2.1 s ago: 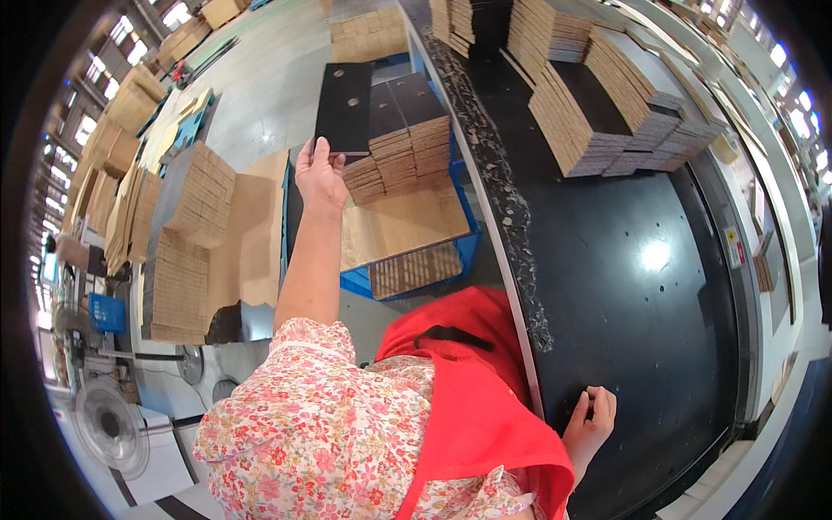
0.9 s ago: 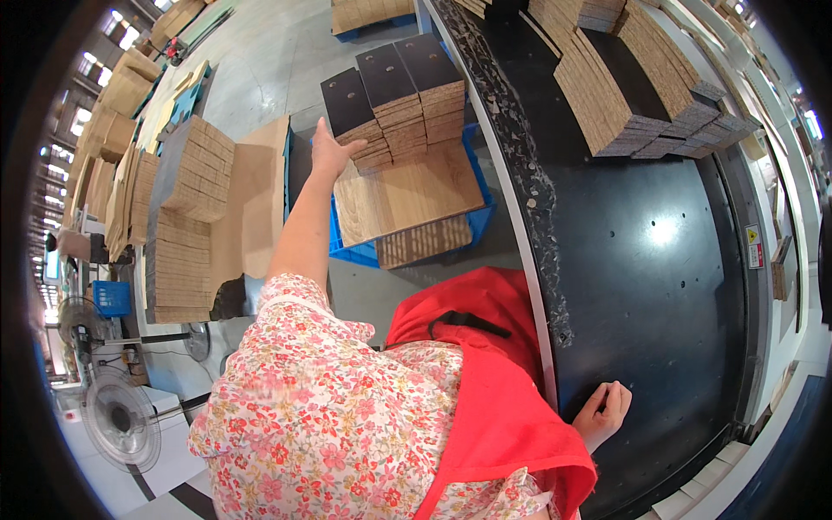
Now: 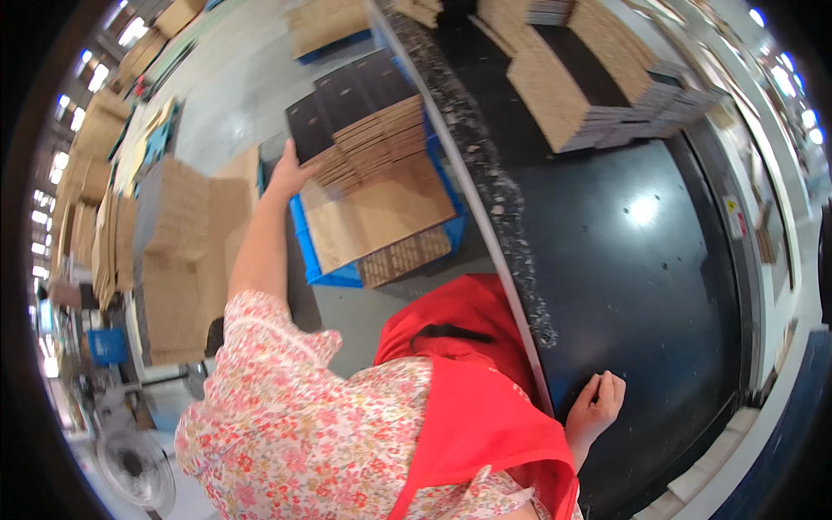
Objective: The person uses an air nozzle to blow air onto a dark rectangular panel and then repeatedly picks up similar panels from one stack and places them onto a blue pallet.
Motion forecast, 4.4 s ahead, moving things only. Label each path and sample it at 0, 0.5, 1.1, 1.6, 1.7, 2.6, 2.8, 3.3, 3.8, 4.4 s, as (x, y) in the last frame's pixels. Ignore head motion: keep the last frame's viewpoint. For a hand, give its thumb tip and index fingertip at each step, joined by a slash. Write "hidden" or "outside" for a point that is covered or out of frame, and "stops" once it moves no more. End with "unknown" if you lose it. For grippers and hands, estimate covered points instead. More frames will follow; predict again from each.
dark rectangular panel: (582, 65) (582, 65) (557, 54) (646, 124) (671, 194) (661, 369) stops
left hand: (320, 166)/(287, 137) (495, 88)/(465, 60) (527, 58)/(526, 65) (581, 136)/(588, 129) (606, 189)/(613, 176) (617, 243)/(622, 231) (619, 248)/(624, 237) stops
right hand: (598, 378)/(603, 373) (590, 375)/(597, 371) (591, 373)/(597, 370) (590, 374)/(596, 372) (587, 372)/(598, 369) (636, 366)/(642, 363) stops

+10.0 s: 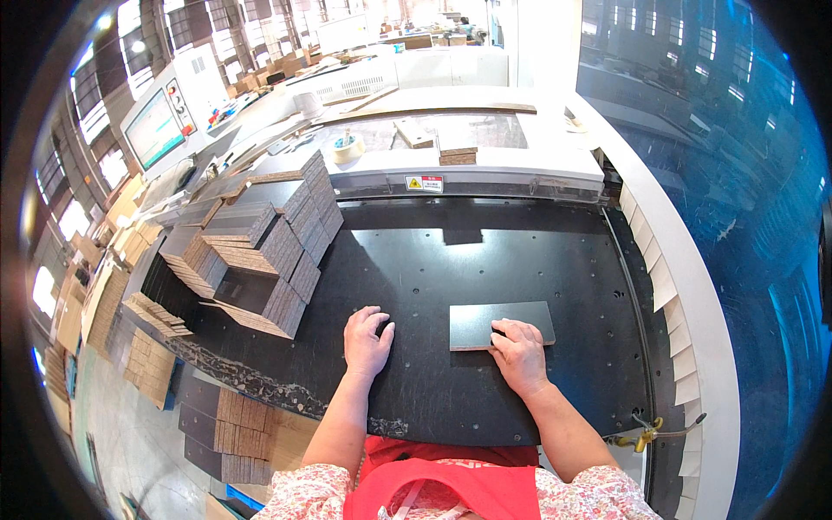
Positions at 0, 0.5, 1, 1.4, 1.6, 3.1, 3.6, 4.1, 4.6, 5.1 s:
dark rectangular panel: (501, 325) (500, 325) (500, 325) (501, 325) (500, 325) (515, 314) (527, 316) (532, 303) (552, 256) (578, 223)
dark rectangular panel: hidden hidden (492, 203) (492, 203) (492, 203) (403, 281) (394, 283) (398, 286) (405, 273) (411, 265)
left hand: (390, 327)/(385, 317) (389, 327)/(384, 317) (389, 326)/(384, 318) (390, 326)/(385, 317) (400, 308)/(396, 301) (398, 313)/(391, 302) (398, 313)/(377, 289) (395, 315)/(372, 290) (391, 316)/(370, 292) (390, 321)/(370, 294)
right hand: (492, 349)/(492, 340) (492, 349)/(492, 339) (492, 350)/(493, 339) (491, 349)/(493, 339) (492, 348)/(492, 338) (506, 333)/(504, 324) (522, 340)/(518, 329) (530, 325)/(525, 313) (552, 271)/(549, 262) (581, 228)/(582, 223)

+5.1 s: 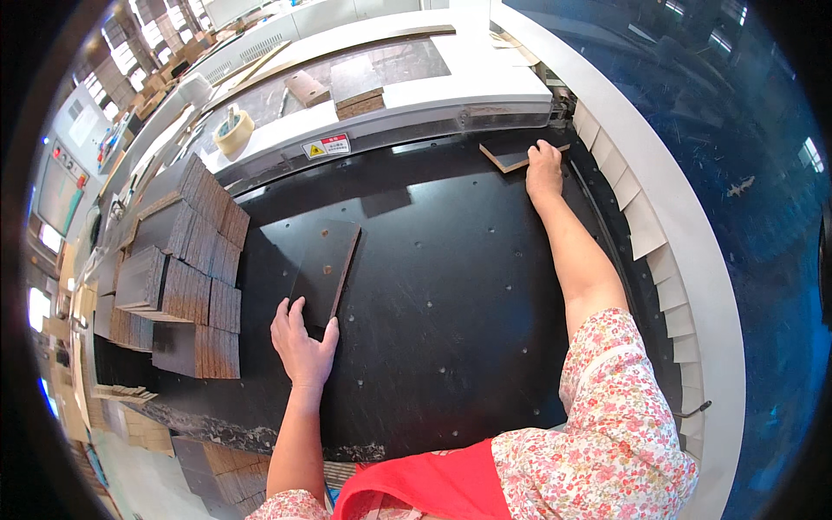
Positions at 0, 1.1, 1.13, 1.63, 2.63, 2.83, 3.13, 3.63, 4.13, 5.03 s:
dark rectangular panel: (524, 148) (522, 142) (524, 139) (539, 134) (547, 135) (549, 132) (544, 122) stops
dark rectangular panel: (325, 270) (329, 264) (329, 262) (326, 262) (310, 277) (311, 278) (324, 270) (482, 217) (576, 172) (551, 169)
left hand: (330, 323)/(298, 299) (325, 326)/(297, 301) (326, 327)/(297, 302) (329, 326)/(298, 300) (334, 322)/(301, 298) (337, 316)/(303, 293) (334, 302)/(285, 282) (463, 250)/(418, 221) (529, 189)/(532, 172) (496, 176)/(491, 164)
right hand: (530, 157)/(530, 150) (493, 162)/(504, 159) (496, 160)/(506, 158) (505, 149)/(544, 142) (510, 136)/(545, 140) (509, 142)/(539, 145) (476, 209)/(493, 197) (542, 294)/(543, 284) (536, 288)/(538, 295) (534, 286)/(536, 293)

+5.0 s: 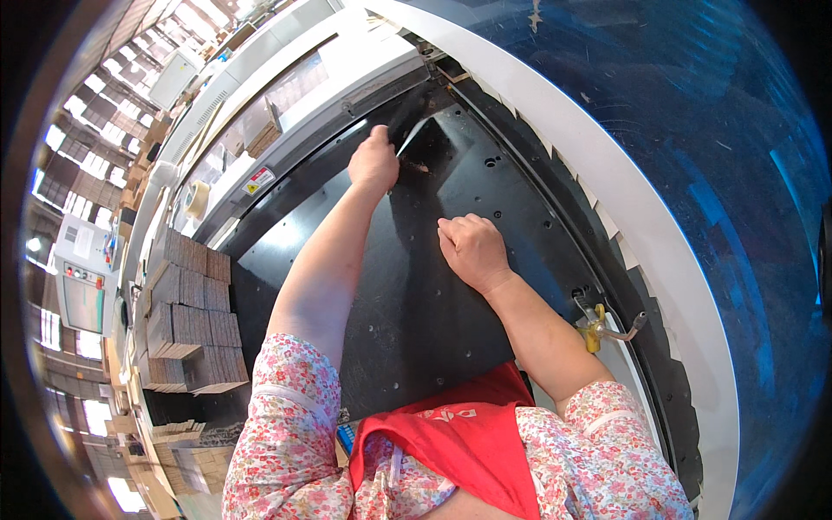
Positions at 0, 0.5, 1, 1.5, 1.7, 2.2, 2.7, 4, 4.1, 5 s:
dark rectangular panel: (407, 120) (365, 122) (343, 124) (425, 173) (424, 162) (407, 172) (197, 382) (283, 506) (283, 507) (274, 512)
left hand: (388, 145)/(382, 138) (377, 151)/(367, 145) (360, 150)/(352, 144) (408, 183)/(399, 166) (407, 178)/(397, 167) (384, 193)/(376, 179) (210, 381)/(203, 370) (299, 518)/(300, 516) (298, 517)/(300, 515) (270, 496)/(268, 500)
right hand: (440, 231)/(446, 237) (440, 231)/(448, 238) (440, 231)/(445, 236) (440, 231)/(444, 233) (441, 230)/(444, 232) (443, 228)/(443, 225) (461, 220)/(463, 205) (475, 181)/(481, 166) stops

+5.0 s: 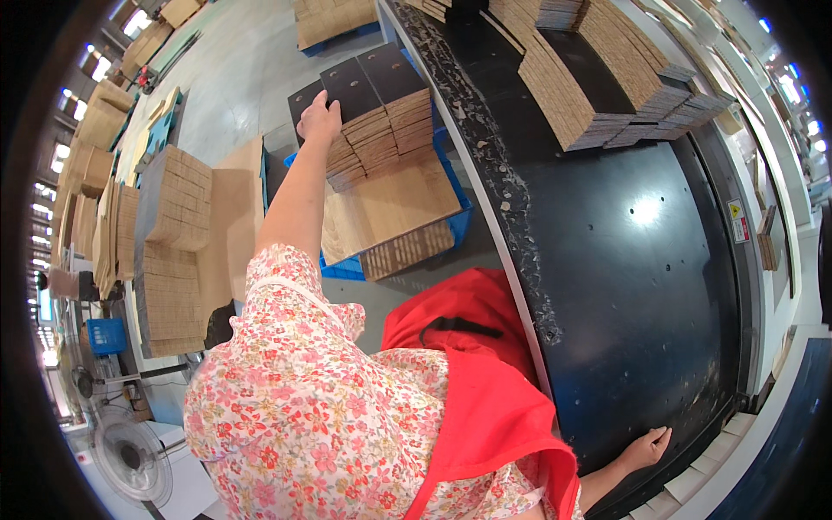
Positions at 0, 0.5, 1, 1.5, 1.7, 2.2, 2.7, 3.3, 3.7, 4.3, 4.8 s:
dark rectangular panel: (588, 70) (588, 70) (588, 70) (567, 61) (561, 58) (605, 67) (689, 215) (691, 276) (672, 281) (650, 340) (658, 349)
left hand: (332, 100)/(322, 92) (335, 101)/(325, 93) (464, 63)/(440, 47) (554, 79)/(532, 54) (542, 63)/(537, 68) (554, 95)/(559, 94) (634, 181)/(631, 200) (655, 237)/(647, 252) (639, 265)/(636, 261) (600, 314)/(625, 327) (611, 325)/(632, 348)

